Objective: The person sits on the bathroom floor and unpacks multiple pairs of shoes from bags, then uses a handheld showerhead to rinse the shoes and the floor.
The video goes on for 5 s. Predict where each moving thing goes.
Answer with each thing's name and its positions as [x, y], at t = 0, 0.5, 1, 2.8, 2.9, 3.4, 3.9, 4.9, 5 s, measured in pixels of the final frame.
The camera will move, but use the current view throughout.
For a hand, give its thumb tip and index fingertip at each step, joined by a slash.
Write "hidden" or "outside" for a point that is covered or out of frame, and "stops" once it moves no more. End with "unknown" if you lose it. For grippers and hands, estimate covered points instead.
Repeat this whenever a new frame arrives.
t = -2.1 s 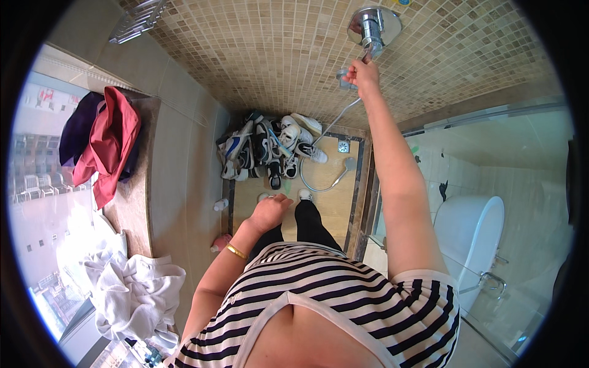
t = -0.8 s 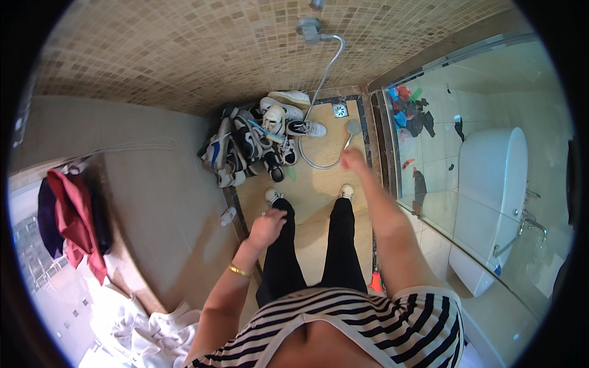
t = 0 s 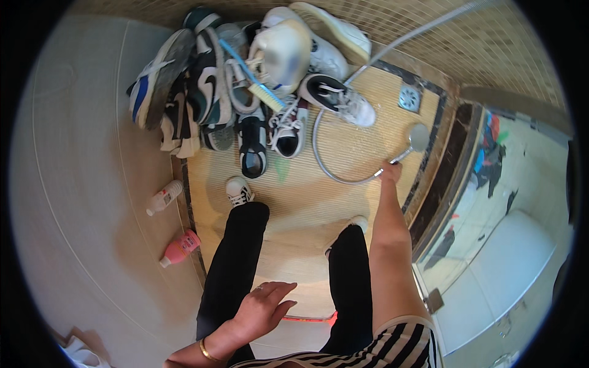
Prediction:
chrome handheld showerhead: [417, 139] [425, 161] [408, 117] [415, 215] [415, 215] [398, 220] [413, 238] [381, 227] [341, 224]
white sneaker with black lining and ridged sole: [338, 99] [338, 99] [338, 99] [338, 99] [338, 99] [334, 144] [324, 103] [345, 119] [345, 119]
left hand: [296, 302]/[295, 285] [277, 304]/[277, 294] [298, 367]/[299, 358] [218, 314]/[219, 300] [246, 283]/[250, 262] [316, 163]/[320, 157] [307, 149]/[308, 138] [184, 280]/[190, 270] [168, 294]/[174, 284]
right hand: [384, 161]/[389, 160] [365, 194]/[373, 190] [333, 235]/[354, 237] [315, 290]/[332, 296] [331, 273]/[346, 279] [353, 245]/[360, 250] [395, 267]/[404, 265] [326, 324]/[345, 333] [307, 337]/[328, 347]

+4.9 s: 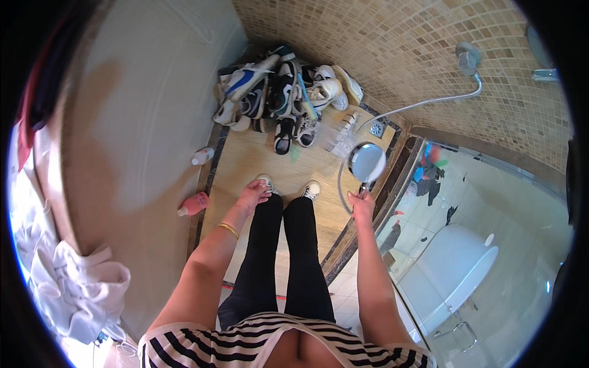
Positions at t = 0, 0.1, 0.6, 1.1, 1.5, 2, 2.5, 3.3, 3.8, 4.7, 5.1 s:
chrome handheld showerhead: [366, 163] [355, 156] [345, 114] [358, 92] [330, 82] [314, 93] [288, 91] [290, 102] [290, 94] [305, 96] [281, 94]
white sneaker with blue swoosh: [248, 78] [248, 78] [248, 78] [248, 78] [248, 78] [243, 76] [263, 82] stops
white sneaker with black cross marks: hidden hidden hidden hidden hidden [220, 60] [220, 60] [232, 64] [238, 68] [243, 56] [234, 71]
left hand: [267, 184]/[268, 181] [258, 188]/[260, 185] [234, 195]/[237, 188] [218, 184]/[219, 177] [225, 158]/[221, 151] [226, 93]/[219, 80] [263, 108]/[260, 103] [228, 74]/[232, 76] [232, 71]/[233, 78] [235, 63]/[245, 58] [235, 107]/[237, 101]
right hand: [349, 192]/[357, 197] [346, 190]/[354, 195] [324, 166]/[333, 172] [325, 141]/[335, 148] [309, 129]/[321, 133] [286, 125]/[294, 125] [276, 126]/[286, 127] [271, 133]/[279, 131] [269, 121]/[275, 120] [276, 122]/[282, 122] [264, 121]/[271, 122]

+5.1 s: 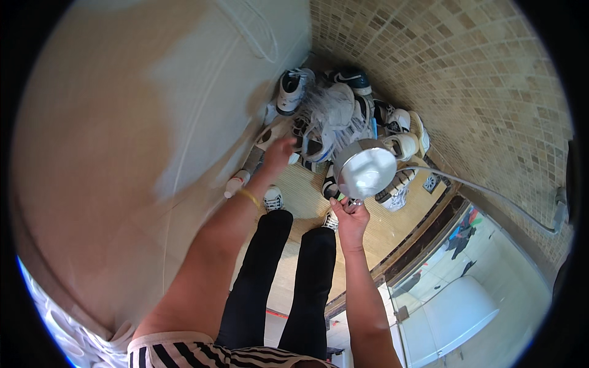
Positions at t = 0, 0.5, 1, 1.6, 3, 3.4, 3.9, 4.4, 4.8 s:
chrome handheld showerhead: [365, 169] [356, 174] [341, 202] [353, 193] [465, 229] [488, 255] [499, 245] [475, 252] [433, 263]
left hand: [293, 150]/[297, 142] [279, 225]/[281, 219] [275, 264]/[273, 253] [249, 274]/[245, 259] [320, 301]/[319, 286] [359, 310]/[362, 297] [378, 311]/[386, 298] [374, 310]/[378, 296] [348, 314]/[345, 299]
right hand: [334, 201]/[344, 206] [333, 220]/[345, 227] [325, 247]/[339, 252] [320, 245]/[331, 253] [431, 271]/[437, 277] [450, 283]/[453, 289] [468, 280]/[471, 284] [444, 290]/[449, 294] [412, 294]/[418, 295]

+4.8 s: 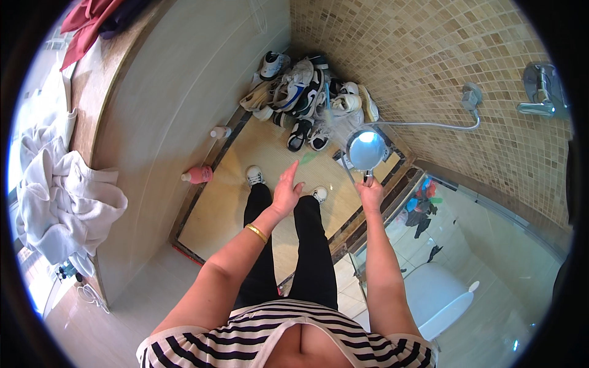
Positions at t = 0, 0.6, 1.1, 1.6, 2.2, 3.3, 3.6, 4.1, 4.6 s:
chrome handheld showerhead: [366, 150] [352, 151] [342, 136] [331, 119] [307, 109] [302, 95] [306, 93] [314, 86] [329, 90]
left hand: [301, 185]/[296, 161] [284, 181]/[279, 159] [277, 174]/[270, 150] [253, 164]/[247, 141] [248, 142]/[244, 120] [263, 100]/[259, 86] [272, 75]/[268, 60] [270, 70]/[269, 66] [307, 62]/[310, 51]
right hand: [356, 182]/[362, 184] [341, 180]/[348, 182] [326, 162]/[333, 163] [314, 148]/[322, 148] [297, 135]/[305, 135] [294, 115]/[300, 117] [292, 108]/[298, 110] [292, 99]/[298, 100] [302, 100]/[307, 102]

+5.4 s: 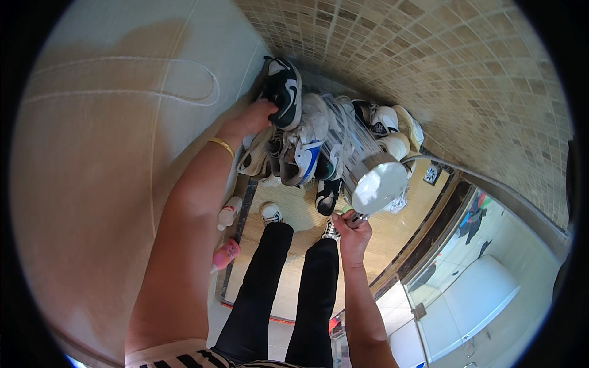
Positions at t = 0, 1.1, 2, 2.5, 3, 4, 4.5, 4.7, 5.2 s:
chrome handheld showerhead: [376, 185] [324, 176] [312, 201] [317, 197] [313, 209] [321, 206] [327, 204] [323, 196] [361, 209]
dark green and white sneaker: [283, 92] [298, 88] stops
cream slip-on shoe: [255, 155] [255, 155] [246, 157] [239, 238] stops
cream slip-on shoe: [274, 156] [274, 156] [274, 156] [282, 174] [279, 187] [289, 199] stops
white plastic bag with blue and yellow print: hidden [249, 137] [249, 137] [249, 137] [249, 137] [251, 140] [252, 135] [234, 149] [232, 140]
left hand: [272, 122]/[277, 110] [268, 196]/[266, 188] [260, 175]/[258, 172] [280, 187]/[272, 176] [281, 205]/[274, 199] [262, 157]/[259, 152] [260, 143]/[257, 145] [243, 158]/[242, 156] [246, 186]/[239, 174]
right hand: [333, 215]/[342, 218] [311, 212]/[321, 213] [302, 228]/[308, 229] [302, 227]/[307, 227] [307, 241]/[315, 242] [302, 229]/[308, 231] [304, 227]/[309, 228] [303, 226]/[310, 229] [323, 240]/[334, 248]

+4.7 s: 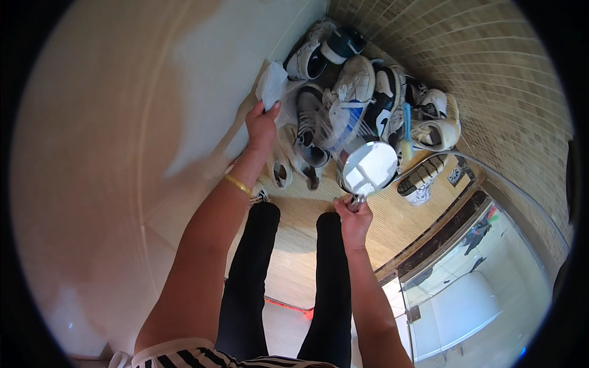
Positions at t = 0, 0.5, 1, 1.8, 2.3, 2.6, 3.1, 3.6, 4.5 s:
chrome handheld showerhead: [368, 168] [427, 190] [426, 168] [456, 173] [441, 178] [431, 176] [418, 168] [418, 170] [403, 163]
white plastic bag with blue and yellow print: [271, 86] outside [350, 88] [356, 43] [347, 65] [338, 64] [322, 76] [332, 70] [337, 101]
left hand: [277, 102]/[277, 100] [323, 109]/[330, 78] [318, 168]/[318, 146] [335, 23]/[335, 16] [317, 116]/[311, 94] [339, 92]/[343, 63] [315, 119]/[317, 103] [317, 88]/[317, 75] [342, 153]/[350, 148]
right hand: [337, 200]/[345, 204] [372, 221]/[383, 234] [382, 219]/[395, 232] [398, 203]/[410, 216] [392, 210]/[403, 219] [380, 211]/[392, 218] [373, 210]/[385, 218] [373, 213]/[386, 222] [366, 218]/[379, 226]

